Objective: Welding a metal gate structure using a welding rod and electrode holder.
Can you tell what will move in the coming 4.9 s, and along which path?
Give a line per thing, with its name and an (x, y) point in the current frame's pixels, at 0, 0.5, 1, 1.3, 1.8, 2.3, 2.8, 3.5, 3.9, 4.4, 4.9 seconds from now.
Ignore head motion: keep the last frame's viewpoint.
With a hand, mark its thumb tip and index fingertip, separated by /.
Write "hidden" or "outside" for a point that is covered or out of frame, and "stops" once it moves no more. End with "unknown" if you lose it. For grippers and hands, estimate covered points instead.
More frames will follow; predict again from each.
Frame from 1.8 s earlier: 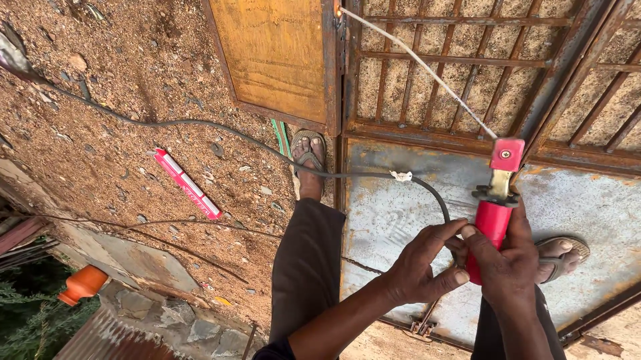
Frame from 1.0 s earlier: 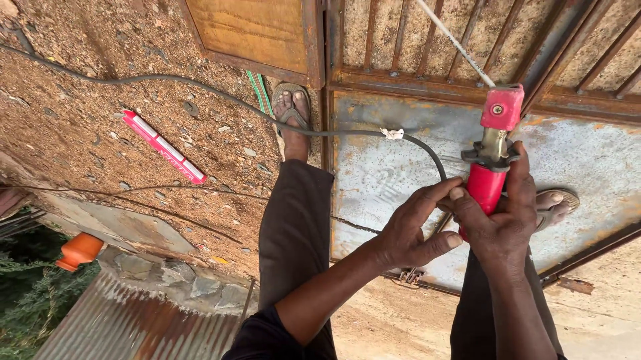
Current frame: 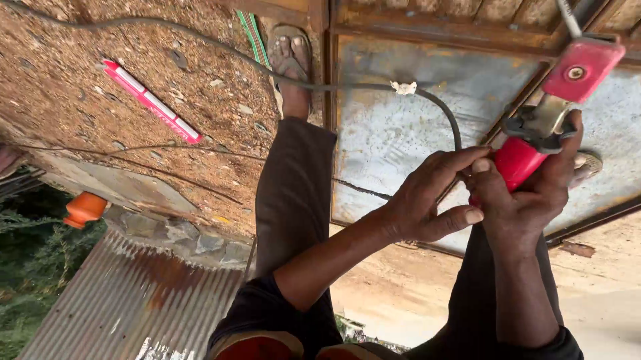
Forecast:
red electrode holder: (536, 132) (463, 169) (452, 163) (454, 160) (456, 159) (457, 156) (456, 157) (466, 170) (459, 169) (454, 168) (454, 166)
bent grey welding rod: (568, 17) (451, 70) (414, 22) outside (409, 4) outside outside (456, 72) (443, 72) (403, 24) (404, 24)
left hand: (477, 216)/(472, 154) (446, 229)/(440, 183) (438, 221)/(434, 174) (440, 221)/(437, 170) (441, 224)/(440, 169) (443, 222)/(440, 168) (443, 220)/(440, 169) (435, 223)/(433, 179) (434, 219)/(434, 181) (436, 220)/(438, 178) (438, 219)/(441, 176)
right hand: (475, 168)/(549, 124) (429, 187)/(496, 171) (425, 184)/(484, 159) (427, 184)/(484, 156) (428, 185)/(485, 155) (429, 184)/(488, 151) (430, 185)/(487, 152) (427, 189)/(492, 168) (430, 191)/(486, 170) (429, 193)/(486, 162) (431, 192)/(483, 160)

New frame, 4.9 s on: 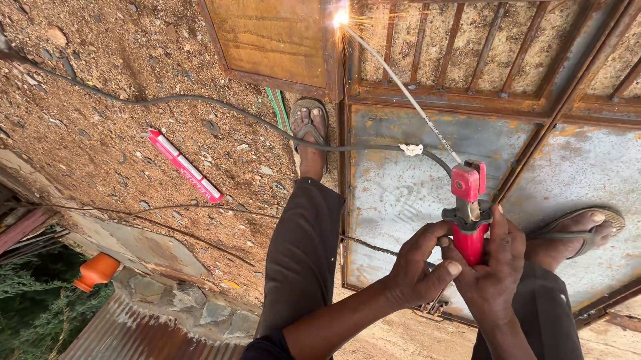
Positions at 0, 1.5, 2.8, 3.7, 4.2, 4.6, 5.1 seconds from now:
red electrode holder: (468, 215) (465, 211) (467, 205) (467, 212) (462, 212) (454, 211) (454, 212)
bent grey welding rod: (409, 94) (404, 92) (445, 128) (414, 96) (447, 138) (410, 104) (403, 97)
left hand: (457, 265)/(455, 224) (454, 266)/(452, 221) (450, 251)/(446, 219) (451, 255)/(449, 222) (444, 244)/(440, 223) stops
right hand: (447, 242)/(495, 208) (445, 240)/(493, 205) (439, 235)/(489, 202) (444, 243)/(489, 207) (432, 236)/(480, 207) (428, 236)/(477, 204) (428, 240)/(475, 206)

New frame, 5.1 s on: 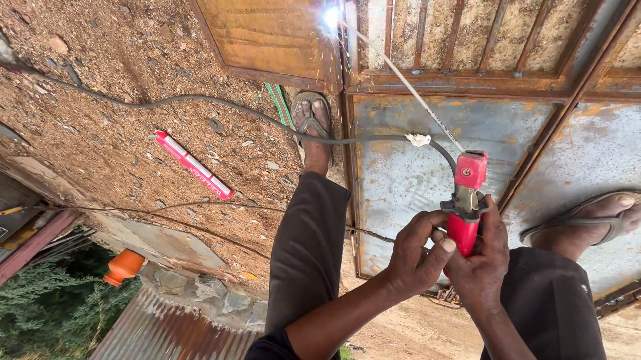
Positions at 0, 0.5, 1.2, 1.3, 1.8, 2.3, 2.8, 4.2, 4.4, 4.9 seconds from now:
red electrode holder: (466, 204) (467, 203) (468, 202) (466, 203) (464, 201) (485, 187) (461, 182) (452, 183) (453, 183) (458, 182)
bent grey welding rod: (407, 83) (411, 87) (442, 117) (434, 110) (403, 80) (477, 119) (447, 110) (409, 72) (411, 74) (420, 62)
left hand: (452, 242)/(449, 216) (453, 240)/(448, 211) (452, 243)/(449, 214) (452, 243)/(448, 215) (451, 243)/(448, 214) (466, 240)/(457, 201) (455, 218)/(442, 194) stops
right hand: (439, 234)/(489, 197) (439, 232)/(490, 194) (442, 228)/(493, 195) (438, 229)/(493, 193) (438, 231)/(487, 193) (458, 217)/(478, 190) (434, 209)/(471, 174) (429, 211)/(462, 175) stops

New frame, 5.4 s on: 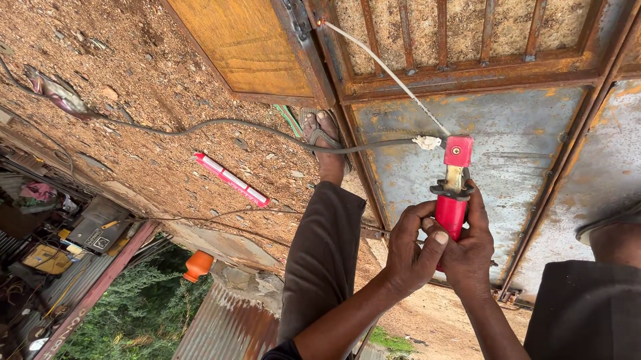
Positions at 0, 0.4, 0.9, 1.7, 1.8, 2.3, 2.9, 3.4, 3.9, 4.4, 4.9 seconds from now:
red electrode holder: (453, 189) (452, 188) (454, 189) (451, 189) (450, 187) (448, 191) (457, 193) (466, 191) (452, 184) (448, 188) (456, 188)
bent grey welding rod: (393, 74) (395, 80) (400, 83) (421, 105) (410, 95) (393, 81) (391, 77) (458, 117) (432, 112) (390, 78) (396, 70)
right hand: (428, 220)/(469, 179) (427, 219)/(468, 177) (428, 222)/(468, 181) (425, 217)/(467, 177) (425, 217)/(465, 175) (425, 220)/(466, 181) (438, 218)/(455, 185) (434, 217)/(486, 188) (427, 215)/(474, 178) (423, 218)/(468, 178) (429, 218)/(465, 179)

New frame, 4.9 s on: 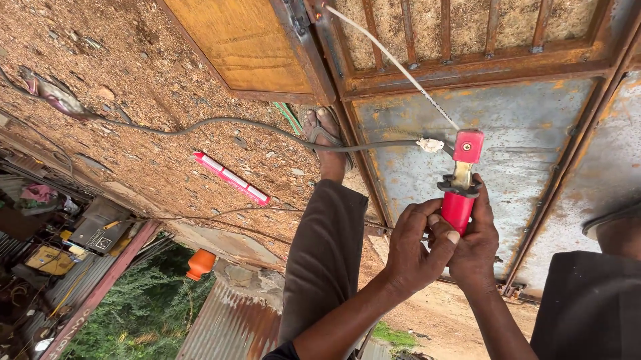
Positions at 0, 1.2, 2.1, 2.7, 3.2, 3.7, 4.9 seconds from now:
red electrode holder: (461, 184) (455, 185) (454, 180) (450, 185) (525, 123) (511, 87) (563, 86)
bent grey welding rod: (398, 63) (395, 76) (421, 97) (389, 74) hidden hidden hidden
left hand: (453, 234)/(439, 200) (446, 233)/(436, 200) (446, 231)/(435, 199) (442, 233)/(434, 202) (474, 256)/(464, 194) (472, 239)/(452, 177) (519, 22)/(492, 35)
right hand: (433, 215)/(470, 175) (431, 217)/(471, 176) (429, 212)/(474, 172) (425, 217)/(467, 174) (486, 158)/(537, 95) (475, 128)/(536, 43) (520, 131)/(594, 41)

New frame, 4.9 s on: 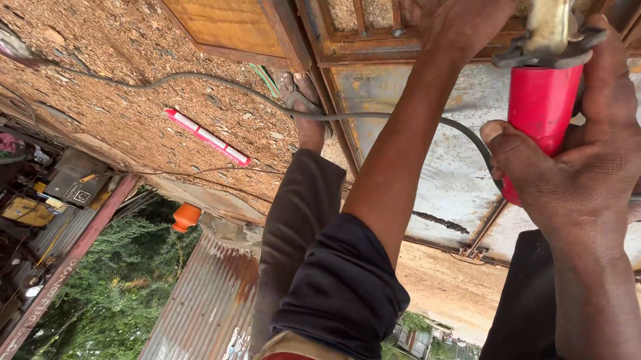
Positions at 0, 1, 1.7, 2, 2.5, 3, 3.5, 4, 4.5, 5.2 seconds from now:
red electrode holder: (546, 85) (496, 76) (500, 78) (500, 76) (502, 67) (497, 70) (501, 70) (503, 74) (505, 72) (498, 77)
left hand: outside/(488, 2) (495, 24)/outside (504, 21)/outside (502, 22)/outside (503, 25)/outside (507, 20)/outside (500, 21)/outside (509, 17)/outside (507, 23)/outside (510, 18)/outside
right hand: (496, 128)/(585, 39) (462, 135)/(524, 39) (469, 134)/(528, 43) (469, 132)/(527, 40) (469, 126)/(521, 35) (467, 127)/(525, 34) (468, 125)/(528, 37) (471, 126)/(527, 37) (475, 123)/(530, 38) (468, 131)/(521, 43)

